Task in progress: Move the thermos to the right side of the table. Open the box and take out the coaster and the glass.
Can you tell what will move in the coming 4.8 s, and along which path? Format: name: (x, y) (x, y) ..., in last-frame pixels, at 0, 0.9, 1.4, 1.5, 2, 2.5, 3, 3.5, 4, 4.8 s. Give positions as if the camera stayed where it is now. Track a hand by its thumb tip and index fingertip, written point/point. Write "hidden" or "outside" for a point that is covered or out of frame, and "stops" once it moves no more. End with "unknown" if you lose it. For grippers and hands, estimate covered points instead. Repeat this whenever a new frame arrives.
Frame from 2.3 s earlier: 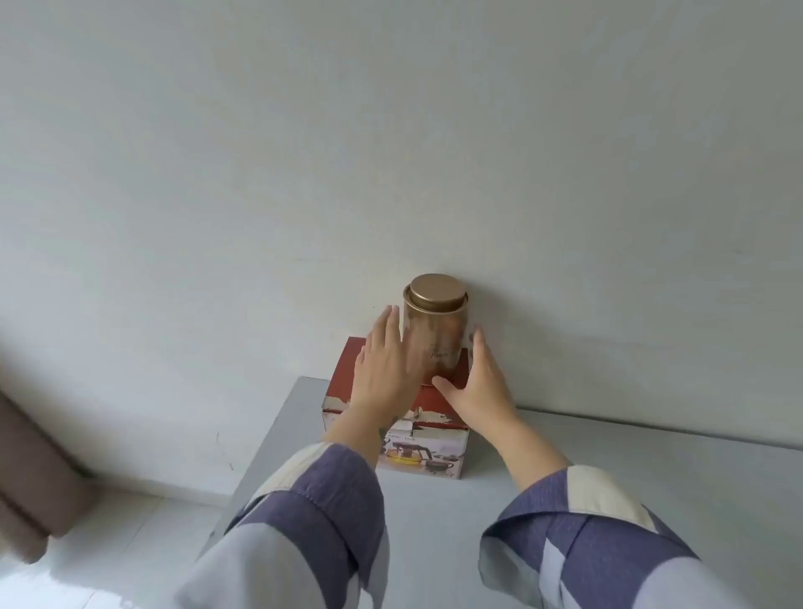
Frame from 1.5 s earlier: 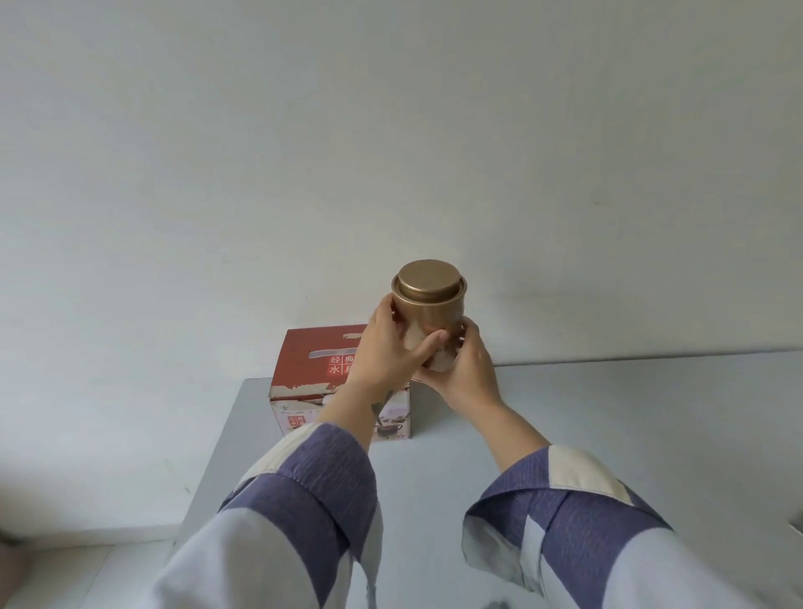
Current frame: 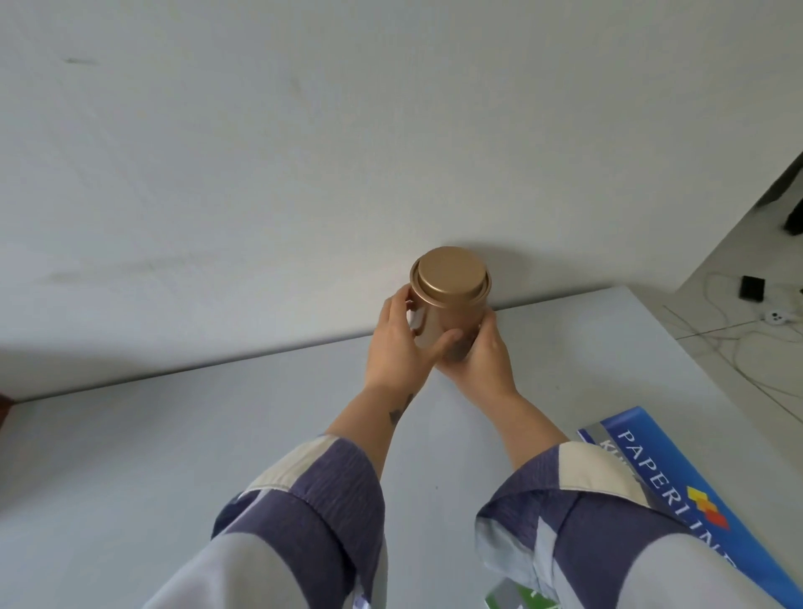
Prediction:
gold cylindrical thermos: (448, 301) (437, 316) stops
red cardboard tea set box: (5, 408) (5, 408) (5, 408) (5, 408) outside outside outside outside outside outside
left hand: (462, 331)/(419, 285) (161, 477)/(152, 391) outside outside outside outside outside outside outside outside
right hand: (424, 350)/(465, 307) (251, 512)/(299, 414) outside outside outside outside outside outside outside outside

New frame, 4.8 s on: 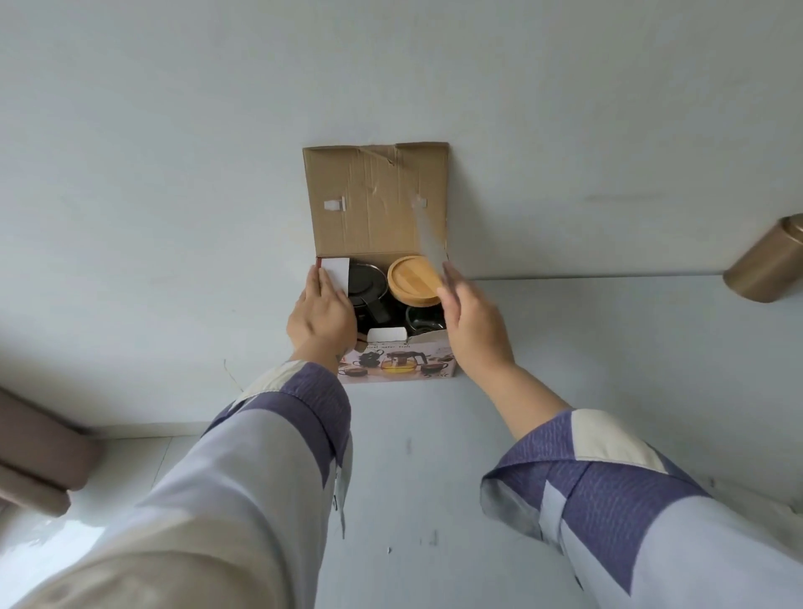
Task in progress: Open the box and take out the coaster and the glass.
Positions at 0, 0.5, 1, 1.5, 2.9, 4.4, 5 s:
round bamboo coaster: (415, 280) (415, 280) (415, 280) (415, 280) (412, 275) (585, 294) (627, 293)
left hand: (334, 287)/(313, 264) (337, 286)/(315, 263) (352, 288)/(317, 264) (300, 268)/(291, 253) (319, 323)/(312, 312) (532, 317)/(533, 294) (580, 363)/(551, 322)
right hand: (442, 283)/(443, 268) (479, 313)/(514, 346) (467, 304)/(456, 324) (468, 305)/(463, 318) (392, 294)/(414, 265) (564, 308)/(590, 279) (613, 303)/(631, 283)

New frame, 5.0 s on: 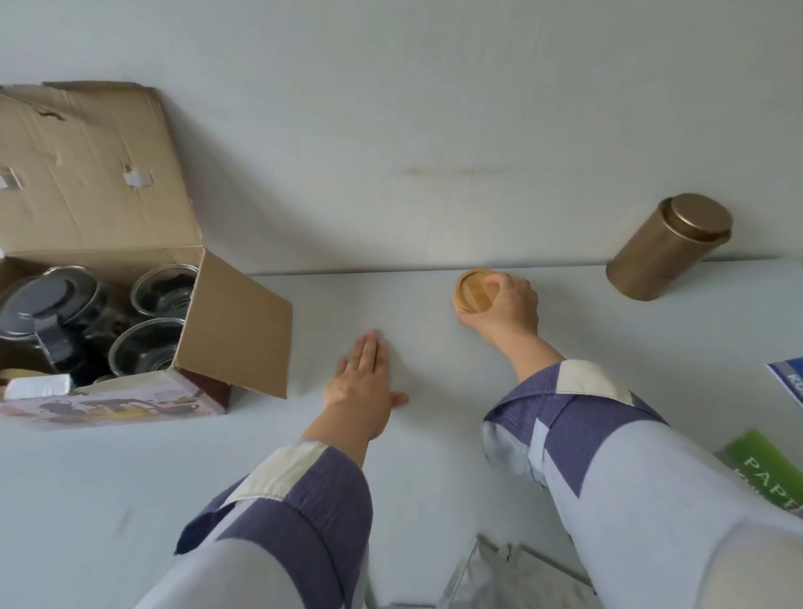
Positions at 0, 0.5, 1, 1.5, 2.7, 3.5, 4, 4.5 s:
red cardboard tea set box: (113, 314) (113, 314) (113, 314) (113, 314) (129, 301) (123, 315) (96, 320) (96, 320)
round bamboo coaster: (479, 293) (491, 281) (495, 283) stops
round bamboo coaster: (20, 374) (20, 374) (20, 374) (20, 374) outside outside outside (163, 317)
left hand: (402, 386)/(377, 332) (399, 387)/(377, 332) (401, 387)/(378, 331) (154, 323)/(179, 297) outside outside outside (102, 330)/(96, 257)
right hand: (457, 307)/(486, 280) (469, 297)/(497, 270) (481, 328)/(488, 282) (279, 326)/(260, 308) outside outside outside/(7, 326) (74, 379)/(210, 290)

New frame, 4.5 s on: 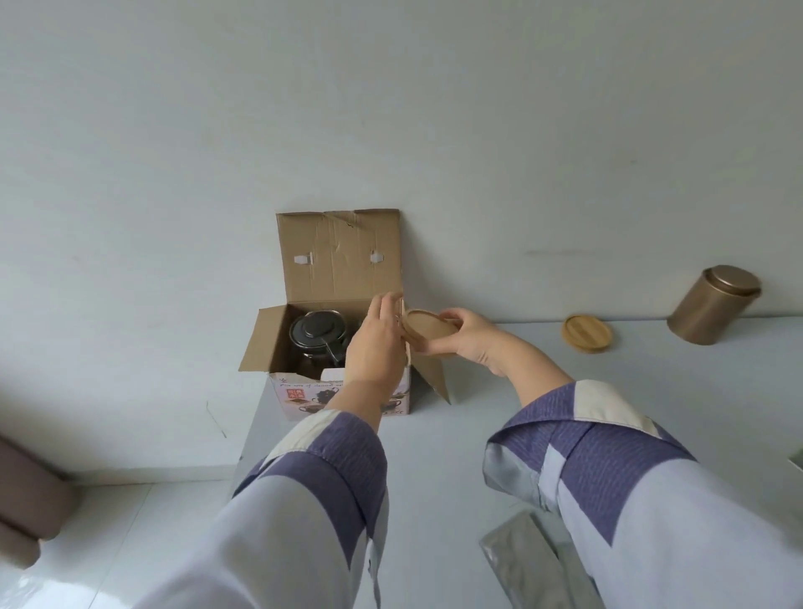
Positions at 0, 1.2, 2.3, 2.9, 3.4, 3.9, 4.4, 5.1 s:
round bamboo coaster: (429, 326) (514, 330) stops
glass cup with black handle: (383, 356) (383, 356) (383, 356) (383, 356) (383, 356) (372, 354) (411, 319) (546, 389)
left hand: (395, 333)/(399, 293) (479, 382)/(466, 356) (479, 381)/(466, 357) (393, 334)/(397, 301) (335, 370)/(293, 336) (336, 371)/(295, 335) (336, 368)/(301, 335) (504, 428)/(490, 395)
right hand: (408, 350)/(435, 317) (497, 342)/(519, 323) (512, 360)/(518, 322) (440, 341)/(436, 319) (363, 374)/(394, 330) (359, 375)/(391, 346) (392, 333)/(432, 294) (522, 396)/(553, 380)

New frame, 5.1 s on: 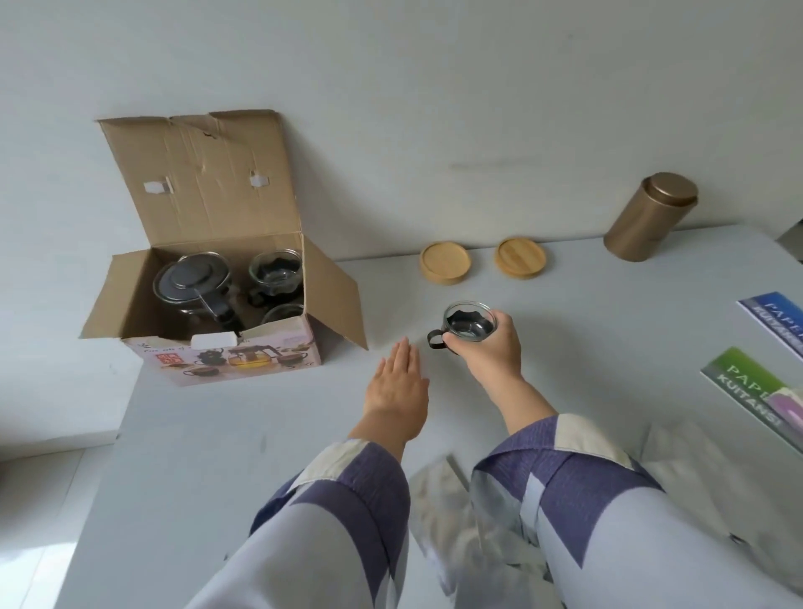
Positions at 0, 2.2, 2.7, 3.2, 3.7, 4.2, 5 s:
glass cup with black handle: (284, 315) hidden hidden hidden (270, 266) (311, 283) (478, 389)

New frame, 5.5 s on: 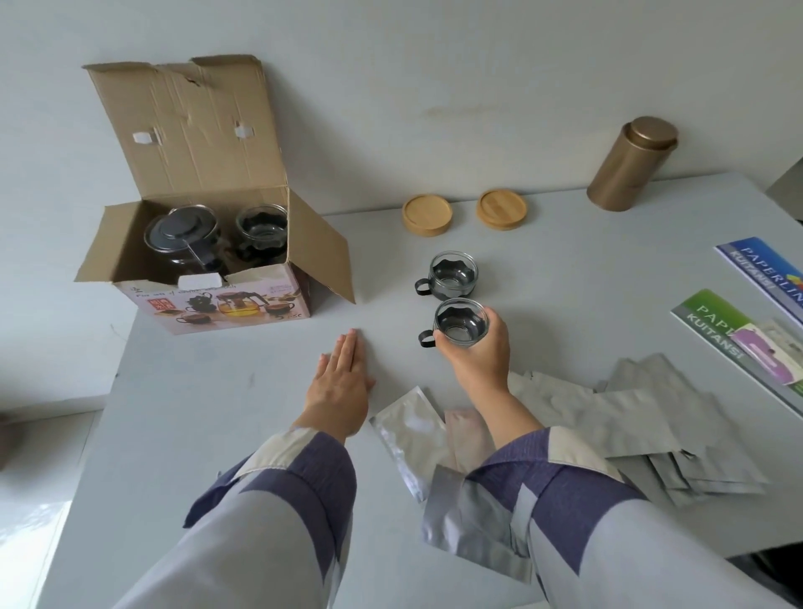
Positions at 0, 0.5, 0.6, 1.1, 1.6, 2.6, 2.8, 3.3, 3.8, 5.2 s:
glass cup with black handle: (262, 226) (262, 226) (262, 226) (262, 226) (262, 227) (261, 188) (265, 189) (373, 195) (521, 240) (531, 256)
left hand: (368, 371)/(356, 332) (367, 370)/(355, 331) (367, 372)/(356, 331) (218, 256)/(213, 223) (201, 237)/(198, 214) (201, 238)/(197, 214) (203, 238)/(198, 215) (309, 219)/(306, 191) (410, 313)/(397, 281) (354, 283)/(369, 264)
right hand: (437, 332)/(474, 310) (437, 333)/(502, 299) (439, 327)/(503, 285) (296, 242)/(309, 204) (257, 249)/(279, 205) (238, 214)/(275, 167) (241, 212)/(280, 168) (349, 218)/(386, 181) (496, 258)/(527, 231) (458, 254)/(464, 205)

